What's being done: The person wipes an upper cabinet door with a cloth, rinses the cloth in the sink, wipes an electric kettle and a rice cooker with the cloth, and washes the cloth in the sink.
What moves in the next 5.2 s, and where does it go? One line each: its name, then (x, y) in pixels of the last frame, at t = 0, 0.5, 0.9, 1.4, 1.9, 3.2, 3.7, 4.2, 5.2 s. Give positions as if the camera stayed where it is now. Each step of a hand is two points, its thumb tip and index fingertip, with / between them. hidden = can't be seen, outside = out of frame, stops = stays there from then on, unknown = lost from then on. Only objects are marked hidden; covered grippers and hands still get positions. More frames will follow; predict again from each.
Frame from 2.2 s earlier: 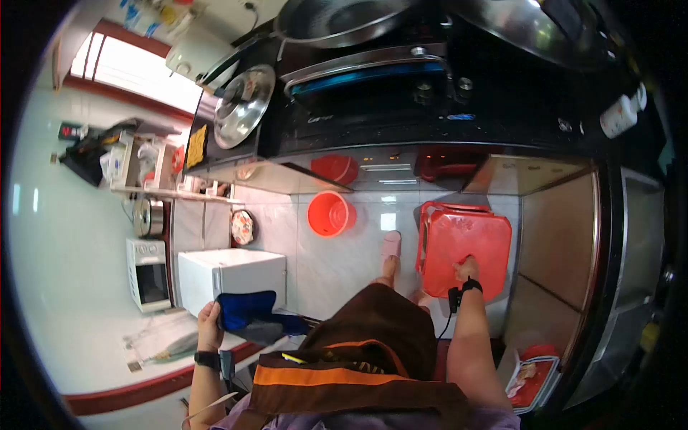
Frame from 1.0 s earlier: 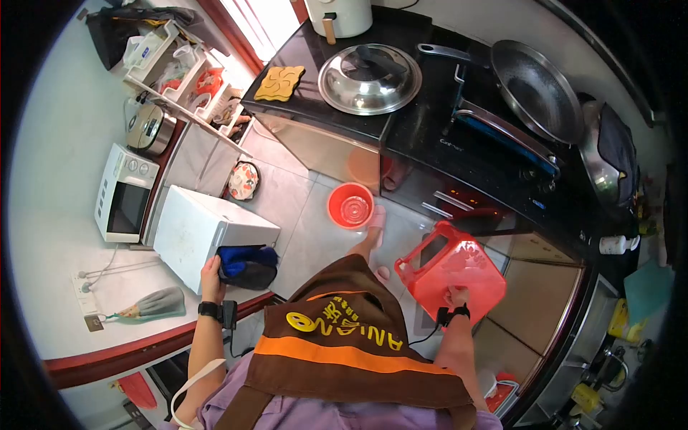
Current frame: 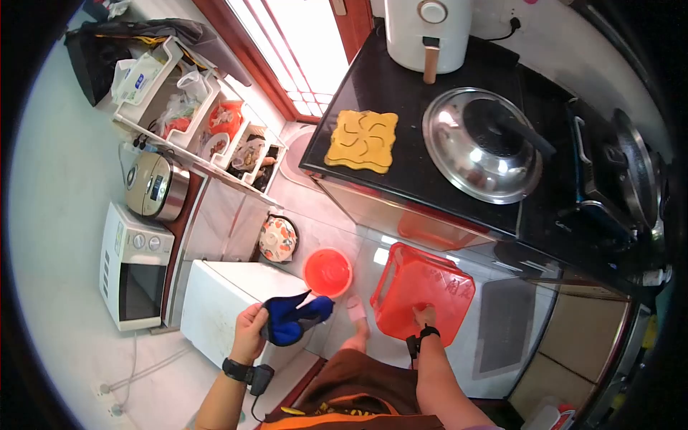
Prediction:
red plastic stool: (424, 295) (421, 182) stops
grey and blue cloth: (292, 317) (308, 289) (386, 309) hidden hidden hidden hidden hidden hidden
left hand: (265, 307)/(272, 304) (304, 308)/(310, 301) (370, 408)/(409, 400) unknown
right hand: (414, 305)/(423, 303) (352, 295)/(345, 291) (435, 277)/(403, 253) unknown

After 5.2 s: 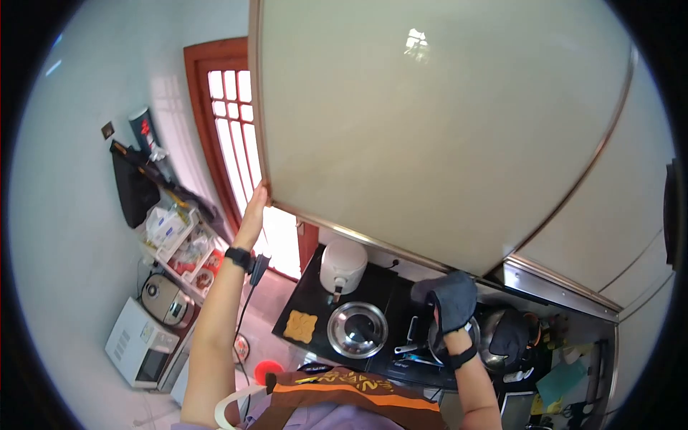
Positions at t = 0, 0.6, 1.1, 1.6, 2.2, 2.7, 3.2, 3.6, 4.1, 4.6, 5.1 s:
grey and blue cloth: (447, 298) (574, 134) (433, 45) outside outside (278, 196) (444, 1) (383, 172) (560, 124) (527, 210) (409, 267)
left hand: (265, 187)/(264, 176) (326, 209)/(281, 169) (329, 212)/(280, 169) (320, 216)/(271, 174) (260, 238)/(222, 210) unknown
right hand: (433, 290)/(436, 286) (558, 102)/(580, 76) (429, 40)/(417, 7) unknown

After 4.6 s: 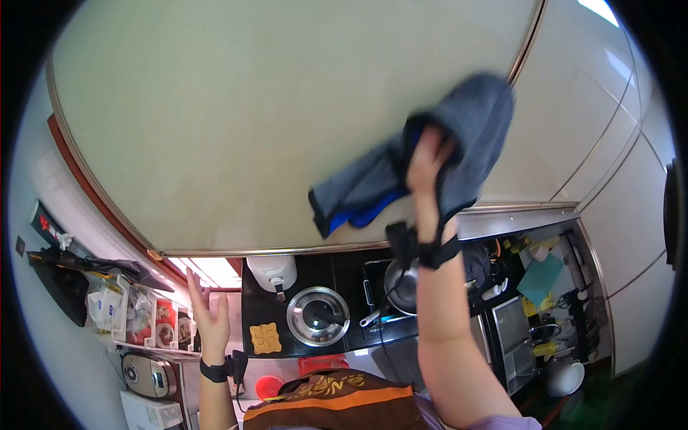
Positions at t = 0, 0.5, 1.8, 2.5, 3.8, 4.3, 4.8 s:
grey and blue cloth: (435, 150) (318, 262) (379, 260) (291, 272) (416, 263) (382, 320) (342, 333)
left hand: (221, 294)/(188, 267) (191, 329)/(157, 312) (219, 320)/(187, 300) (215, 343)/(179, 326) (227, 342)/(196, 321) (210, 355)/(193, 346) (236, 373)/(224, 367)
right hand: (416, 126)/(422, 115) (299, 264)/(298, 257) (364, 265)/(352, 255) (268, 279)/(261, 267) (395, 266)/(389, 257) (377, 311)/(376, 302) (338, 324)/(335, 315)

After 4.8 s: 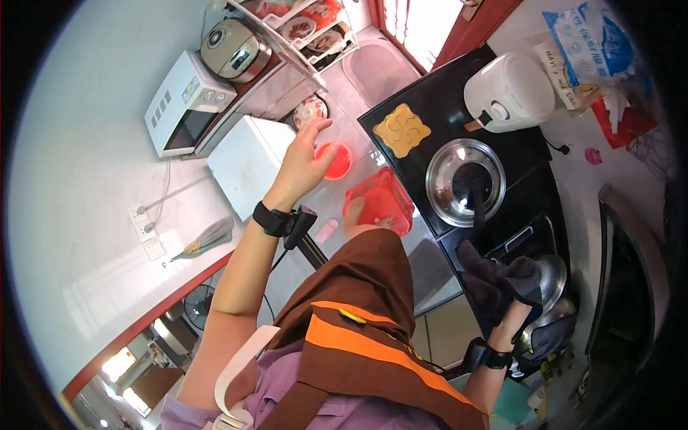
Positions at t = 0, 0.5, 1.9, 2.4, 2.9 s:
grey and blue cloth: (499, 282) (519, 274) (375, 329) (383, 310) (340, 282)
left hand: (337, 143)/(332, 117) (324, 167)/(335, 147) (287, 240)/(291, 236) (341, 294)/(349, 279) (335, 286)/(343, 273)
right hand: (514, 272)/(523, 259) (530, 293)/(540, 281) (387, 338)/(401, 341) (389, 307)/(396, 300) (380, 304)/(376, 295)

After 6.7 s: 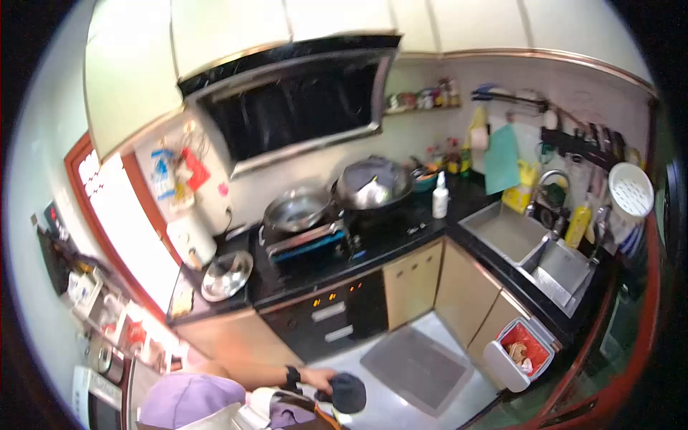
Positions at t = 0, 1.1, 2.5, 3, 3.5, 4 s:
grey and blue cloth: (345, 392) (288, 311) (377, 327) (436, 299) (485, 270) (508, 228)
steel pan lid with black handle: (227, 275) (227, 275) (193, 287) (277, 209) (474, 207) (475, 206)
left hand: (326, 392)/(336, 385) (214, 262)/(227, 263) (195, 281)/(200, 281) (273, 227)/(280, 229) (468, 194)/(476, 198) (478, 190)/(482, 195)
right hand: outside (290, 313)/(296, 301) (381, 327)/(391, 314) (440, 298)/(448, 286) (491, 271)/(496, 262) (515, 226)/(522, 220)

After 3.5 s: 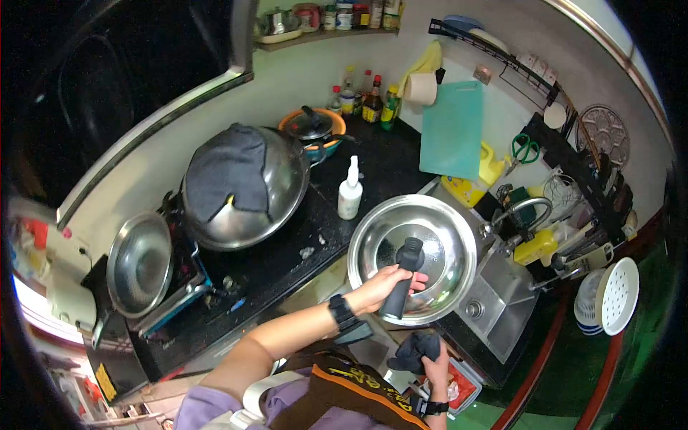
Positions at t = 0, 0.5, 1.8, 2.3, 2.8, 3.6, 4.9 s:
grey and blue cloth: (415, 350) (458, 293) (446, 259) (425, 251) (443, 250) (443, 251) hidden
steel pan lid with black handle: (412, 259) (404, 203) (381, 187) stops
left hand: (409, 272)/(421, 273) (415, 194)/(421, 200) (437, 259)/(436, 250) (429, 250)/(424, 251) (443, 240)/(446, 250) (442, 236)/(447, 250) unknown
right hand: (423, 356)/(432, 338) (469, 292)/(480, 278) (451, 249)/(448, 245) (428, 265)/(428, 260) (448, 245)/(448, 236) (446, 250)/(447, 240) unknown

